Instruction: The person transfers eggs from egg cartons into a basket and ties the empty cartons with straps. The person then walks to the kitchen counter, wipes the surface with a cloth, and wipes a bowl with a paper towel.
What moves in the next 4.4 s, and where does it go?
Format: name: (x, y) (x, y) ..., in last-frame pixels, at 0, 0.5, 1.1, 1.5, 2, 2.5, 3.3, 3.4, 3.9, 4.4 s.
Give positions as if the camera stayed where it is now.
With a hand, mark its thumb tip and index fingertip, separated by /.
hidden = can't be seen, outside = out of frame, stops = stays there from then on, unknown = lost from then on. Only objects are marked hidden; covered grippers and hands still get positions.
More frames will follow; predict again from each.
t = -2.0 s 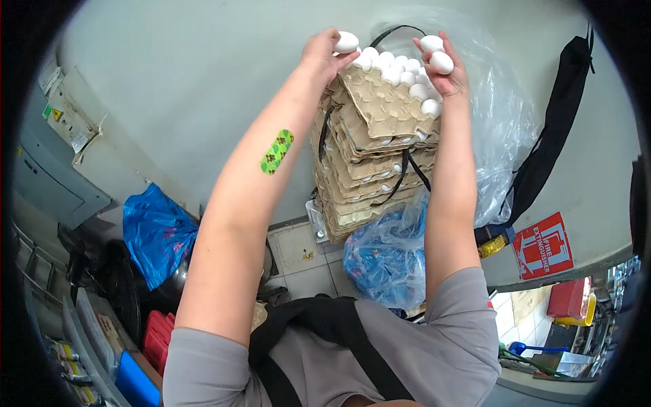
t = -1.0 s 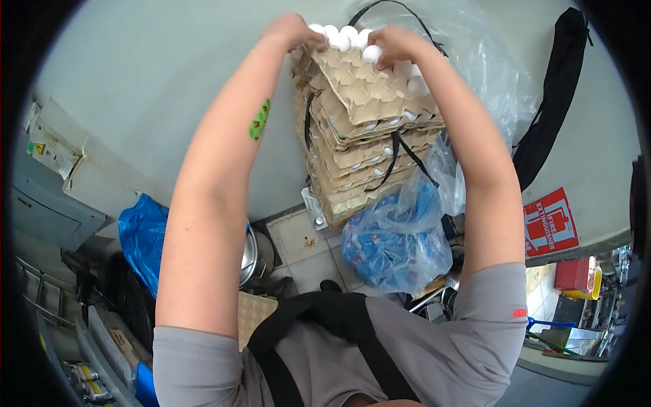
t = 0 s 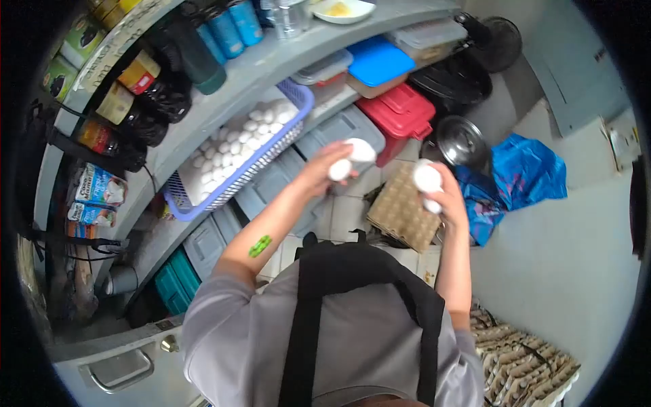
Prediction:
purple plastic basket: (236, 151) (236, 151) (236, 151) (236, 151) (285, 137) (316, 165) (293, 144) stops
small stack of empty cardboard egg trays: (405, 209) (405, 209) (405, 209) (405, 209) (408, 207) (416, 202) (454, 308) (448, 357) (416, 383) (428, 382)
handful of white eggs: (428, 185) (271, 110) hidden hidden hidden hidden hidden hidden hidden hidden
left hand: (350, 147)/(357, 146) (243, 112)/(250, 115) (244, 118)/(245, 121) (254, 113)/(248, 114) (286, 150)/(281, 132) (353, 182)/(359, 168) (393, 209)/(405, 196) (406, 215)/(418, 204) (413, 235)/(429, 227) (266, 168)/(255, 148)
right hand: (427, 193)/(425, 167) (251, 105)/(257, 98) (263, 114)/(265, 107) (288, 133)/(288, 127) (392, 223)/(390, 233) (413, 217)/(403, 232) (432, 340)/(432, 335) (420, 381)/(421, 376) (393, 406)/(370, 404) (462, 223)/(467, 220)

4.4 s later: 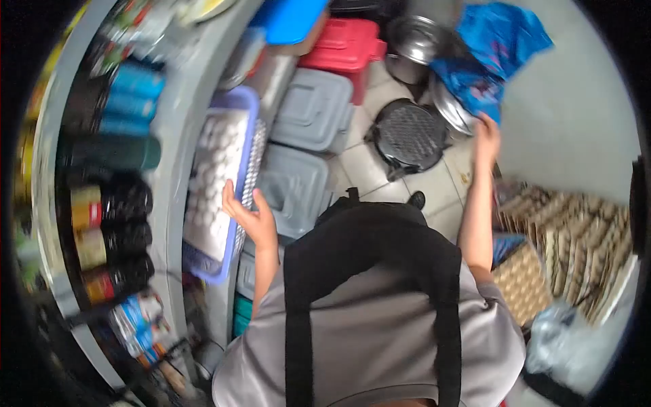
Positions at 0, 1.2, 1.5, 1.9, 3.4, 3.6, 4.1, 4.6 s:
purple plastic basket: (222, 183) (287, 187) (360, 156) (396, 129) (415, 135) (419, 132) (423, 138) (423, 138)
left hand: (256, 193)/(231, 182) (232, 288)/(238, 284) (267, 246)/(273, 242) (285, 166)/(293, 164) (359, 127)/(350, 127) (377, 141)/(366, 124) (586, 196)/(590, 191) unknown
right hand: (478, 123)/(480, 116) (371, 148)/(367, 134) (453, 151)/(453, 137) (490, 169)/(493, 156) (473, 174)/(479, 181) (484, 181)/(498, 186) unknown

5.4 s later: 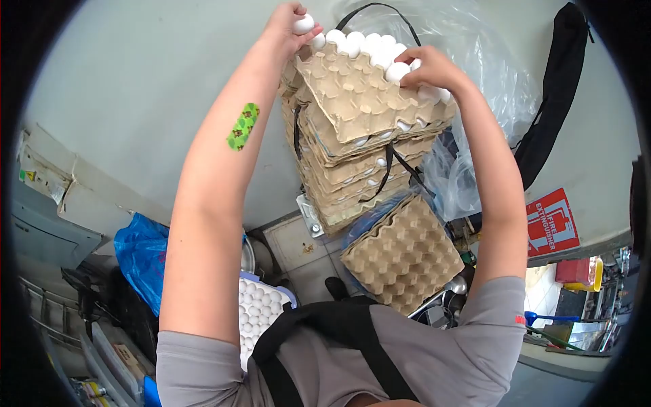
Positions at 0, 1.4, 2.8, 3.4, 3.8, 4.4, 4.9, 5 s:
pair of white eggs: (307, 28) (150, 246) hidden hidden hidden hidden hidden hidden
pair of white eggs: (402, 71) (402, 34) (226, 355) hidden hidden hidden hidden hidden
pair of white eggs: hidden hidden hidden hidden (294, 40) (294, 39) (270, 50) (270, 48)
left hand: (307, 4)/(306, 13) (132, 252)/(146, 230) (251, 363)/(238, 368) (249, 350)/(235, 349) (253, 267)/(240, 252) (272, 136)/(267, 115) (268, 31)/(276, 39) (266, 30)/(274, 37)
right hand: (407, 82)/(399, 65) (408, 38)/(414, 28) (239, 364)/(229, 361) (238, 259)/(248, 252) (311, 37)/(319, 26) (282, 43)/(301, 33) (315, 45)/(306, 32) (319, 49)/(307, 37)

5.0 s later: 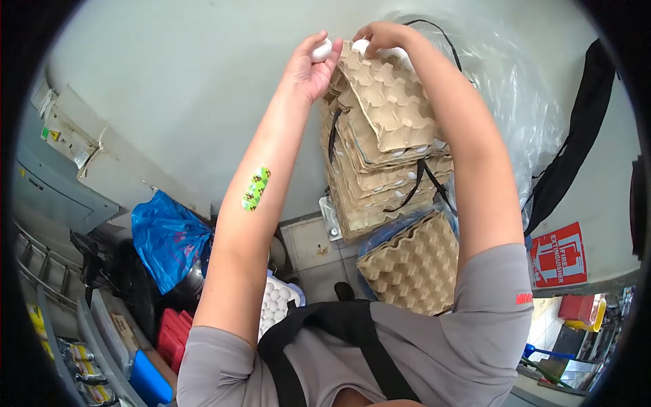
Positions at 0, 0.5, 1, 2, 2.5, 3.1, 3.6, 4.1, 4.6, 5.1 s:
pair of white eggs: (321, 50) (314, 43) (266, 112) (202, 317) (261, 332) hidden hidden hidden hidden hidden
pair of white eggs: hidden hidden (402, 17) (382, 120) (270, 323) hidden hidden hidden hidden hidden
white egg: hidden hidden hidden hidden hidden hidden hidden hidden (484, 118) (468, 98)
left hand: (320, 31)/(326, 40) (280, 32)/(313, 26) (233, 101)/(269, 92) (189, 315)/(198, 309) (277, 331)/(266, 328) (283, 327)/(268, 324) (271, 326)/(259, 322) (267, 313)/(259, 308) (266, 323)/(261, 320) (281, 279)/(285, 266)
right hand: (365, 57)/(354, 44) (356, 25)/(351, 15) (397, 26)/(398, 20) (391, 133)/(374, 99) (271, 328)/(269, 319) (272, 318)/(262, 312) (465, 104)/(464, 93) (456, 116)/(469, 113) (479, 105)/(481, 107) (469, 113)/(466, 95)

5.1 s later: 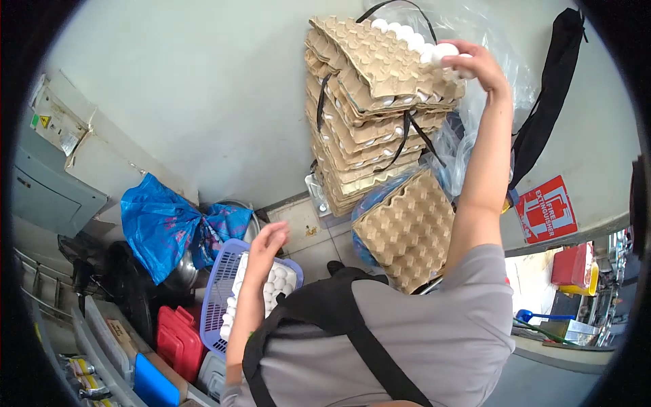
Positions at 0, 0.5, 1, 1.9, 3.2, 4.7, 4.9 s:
white egg: (445, 53) (303, 218) (284, 238) (256, 256) (258, 294) hidden hidden
pair of white eggs: hidden (431, 57) (433, 56) hidden (276, 286) hidden hidden
left hand: (284, 235)/(286, 224) (297, 202)/(311, 202) (277, 219)/(291, 220) (246, 242)/(256, 240) (273, 294)/(258, 289) (414, 54)/(418, 47) (412, 52)/(423, 48)
right hand: (447, 64)/(443, 52) (432, 45)/(424, 34) (436, 68)/(434, 52) (435, 63)/(447, 67) (278, 292)/(271, 284) (442, 27)/(439, 27) (426, 36)/(425, 31)

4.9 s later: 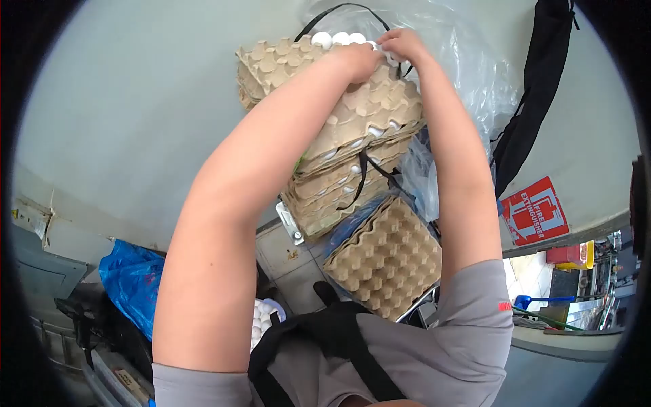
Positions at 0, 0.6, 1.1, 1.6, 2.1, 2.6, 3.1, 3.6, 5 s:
pair of white eggs: (393, 53) (385, 43) (374, 45) (415, 25) hidden hidden hidden hidden (242, 313)
pair of white eggs: hidden hidden (321, 17) (364, 41) (291, 13) (157, 197) (161, 313) (194, 364) (238, 320)
black strap: (351, 5) (351, 5) (351, 5) (351, 5) (398, 46) (313, 25) (313, 25) hidden hidden
left hand: (362, 70)/(375, 61) (377, 66)/(373, 45) (322, 1)/(328, 12) (363, 61)/(351, 45) outside/(304, 14) (137, 189)/(158, 177) (148, 317)/(154, 300) (187, 365)/(191, 357) (249, 320)/(233, 323)
right hand: (380, 43)/(379, 36) (378, 56)/(375, 41) (379, 59)/(371, 43) (425, 13)/(410, 10) (391, 5)/(380, 5) (324, 29)/(331, 24) (316, 43)/(325, 33) (340, 10)/(350, 2) (255, 325)/(239, 316)

